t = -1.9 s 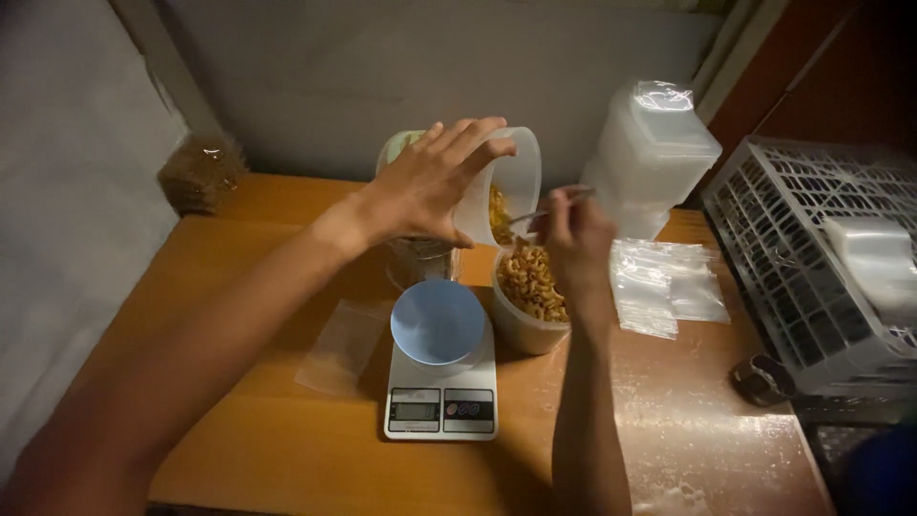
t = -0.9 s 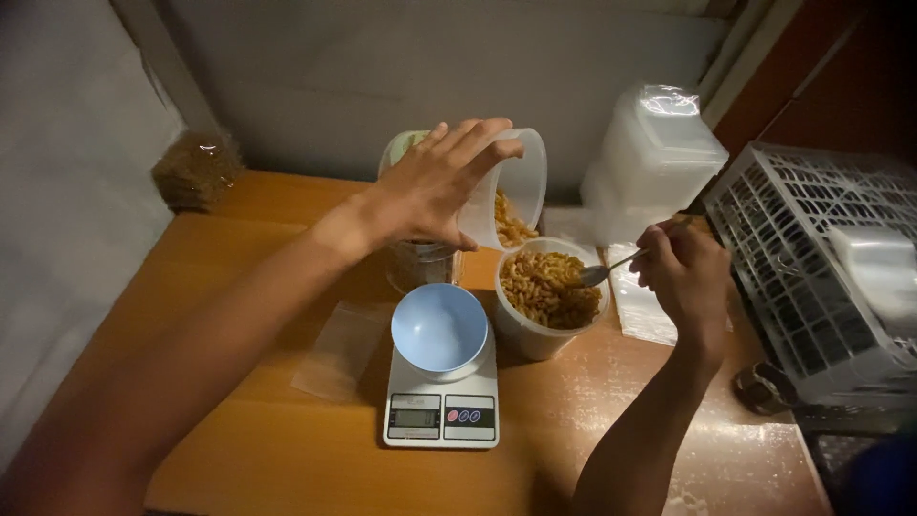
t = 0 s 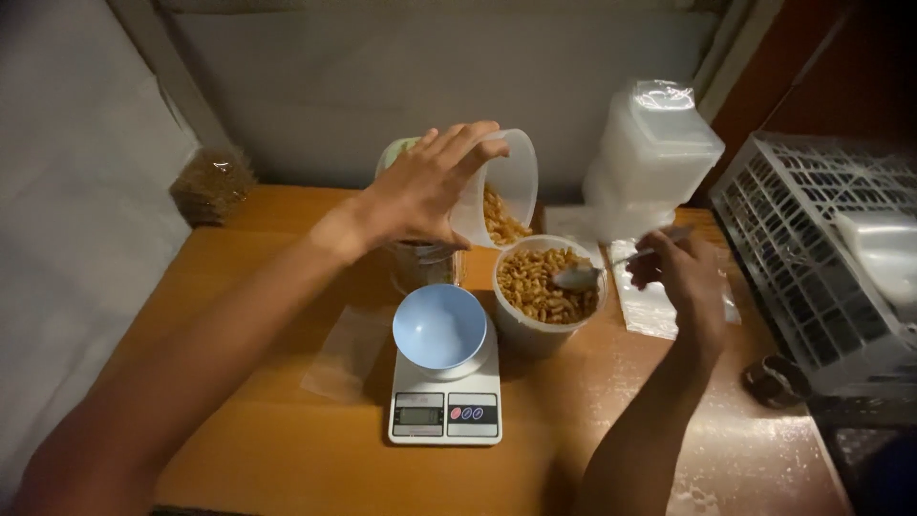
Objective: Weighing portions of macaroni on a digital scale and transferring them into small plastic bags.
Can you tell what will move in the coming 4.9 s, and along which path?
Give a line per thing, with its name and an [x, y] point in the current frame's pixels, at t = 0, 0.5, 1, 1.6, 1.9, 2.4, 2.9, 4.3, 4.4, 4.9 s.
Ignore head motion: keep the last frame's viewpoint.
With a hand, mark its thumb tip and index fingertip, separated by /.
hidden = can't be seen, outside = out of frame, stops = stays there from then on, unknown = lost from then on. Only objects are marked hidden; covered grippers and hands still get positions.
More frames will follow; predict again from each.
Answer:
metal spoon: [616, 264] [617, 244] [550, 213] [589, 219] [633, 234] [574, 213] [540, 214] [523, 215] [527, 216] [613, 224]
right hand: [645, 239]/[638, 251] [646, 224]/[635, 234] [572, 191]/[558, 208] [610, 198]/[596, 210] [651, 208]/[637, 224] [608, 190]/[588, 206] [562, 196]/[548, 206] [541, 198]/[521, 213] [551, 200]/[532, 213] [628, 202]/[615, 219]

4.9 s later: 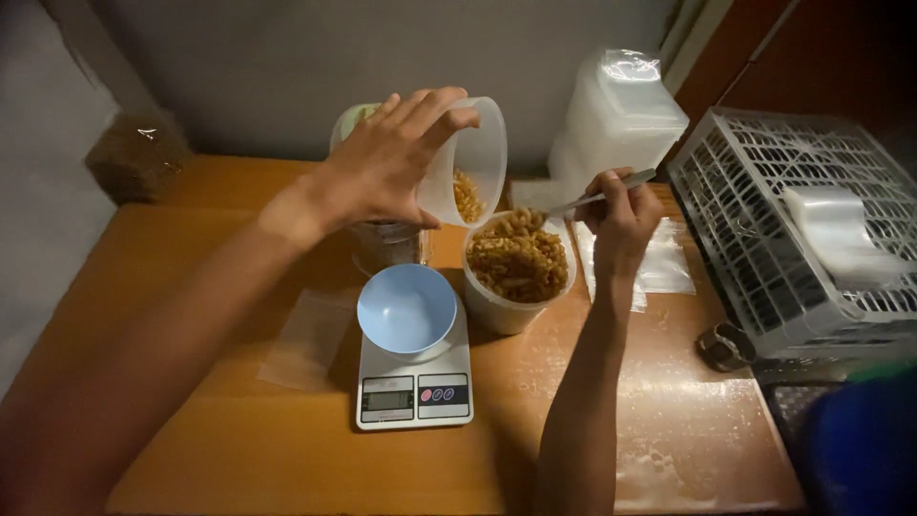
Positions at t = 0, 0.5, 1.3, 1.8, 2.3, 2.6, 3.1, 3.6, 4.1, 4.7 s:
metal spoon: [586, 199] [580, 181] [543, 189] [610, 217] [557, 219] [590, 237] [574, 223] [542, 236] [592, 240] [497, 194]
right hand: [601, 177]/[588, 194] [615, 164]/[594, 173] [563, 170]/[553, 177] [637, 185]/[618, 206] [579, 203]/[574, 211] [614, 216]/[603, 226] [603, 201]/[593, 212] [570, 209]/[563, 216] [616, 215]/[608, 228] [519, 172]/[510, 191]

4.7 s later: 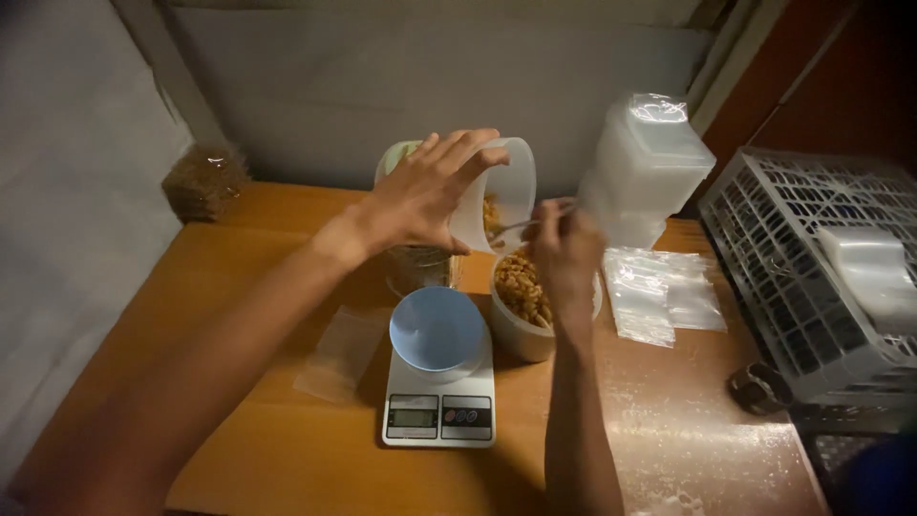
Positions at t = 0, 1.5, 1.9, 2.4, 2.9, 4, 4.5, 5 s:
tall translucent plastic container: [490, 193] [490, 196] [489, 195] [488, 196] [489, 195] [488, 196] [488, 191] [528, 81]
metal spoon: [527, 222] [548, 225] [520, 220] [607, 238] [607, 222] [617, 235] [647, 254] [665, 265]
left hand: [468, 256]/[512, 158] [464, 258]/[510, 162] [464, 259]/[507, 163] [465, 258]/[508, 163] [465, 258]/[510, 161] [461, 258]/[507, 160] [468, 255]/[502, 155] [543, 151]/[508, 31]
right hand: [549, 202]/[540, 220] [582, 202]/[563, 218] [540, 205]/[523, 214] [624, 216]/[612, 229] [649, 200]/[625, 215] [631, 217]/[627, 229] [680, 230]/[661, 243] [698, 244]/[676, 261]

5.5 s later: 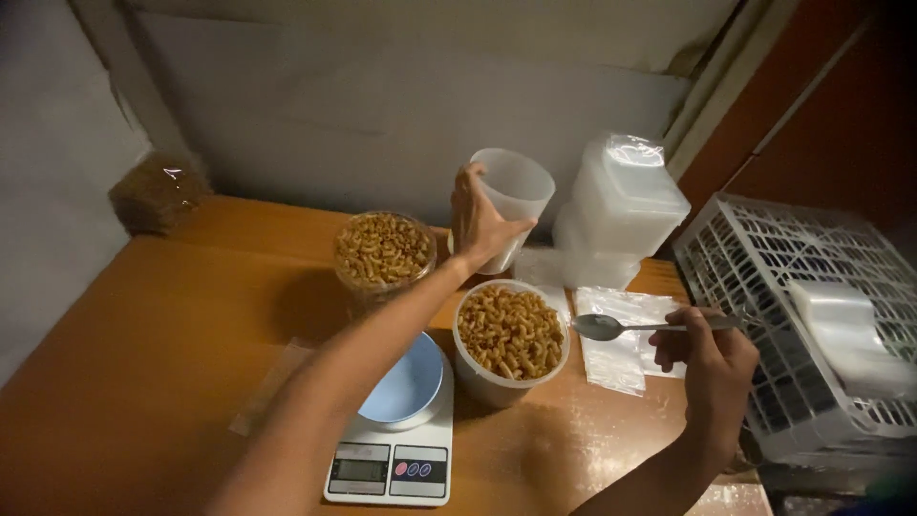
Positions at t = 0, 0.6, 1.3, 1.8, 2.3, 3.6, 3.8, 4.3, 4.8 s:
tall translucent plastic container: [506, 209] [488, 224] stops
metal spoon: [652, 327] [588, 320] [611, 309] [599, 377] [562, 375] [558, 364] [559, 366] [600, 280] [589, 300]
small clear plastic bag: [272, 388] [272, 388] [272, 388] [272, 388] [272, 388] [281, 367] [280, 363] [253, 355] [276, 353]
left hand: [533, 222]/[484, 168] [483, 253]/[475, 223] unknown
right hand: [688, 307]/[667, 319] [626, 297]/[613, 309] [661, 291]/[653, 302] [655, 416]/[639, 399] [586, 414]/[556, 385] [566, 397]/[567, 384] [571, 398]/[569, 387] [652, 273]/[632, 282] [616, 279]/[603, 294]

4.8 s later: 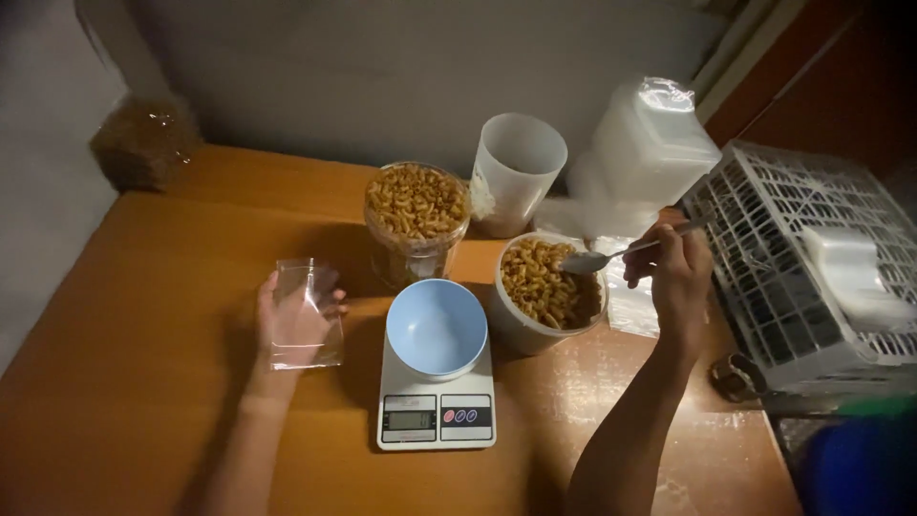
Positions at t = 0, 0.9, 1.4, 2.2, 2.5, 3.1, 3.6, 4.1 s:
metal spoon: [630, 249] [597, 236] [603, 241] [576, 245] [571, 247] [563, 243] [575, 233] [588, 233]
right hand: [660, 229]/[645, 243] [624, 215]/[609, 224] [632, 215]/[616, 228] [600, 223]/[589, 232] [594, 223]/[580, 233] [584, 220]/[569, 229] [600, 211]/[585, 220] [615, 213]/[600, 224]

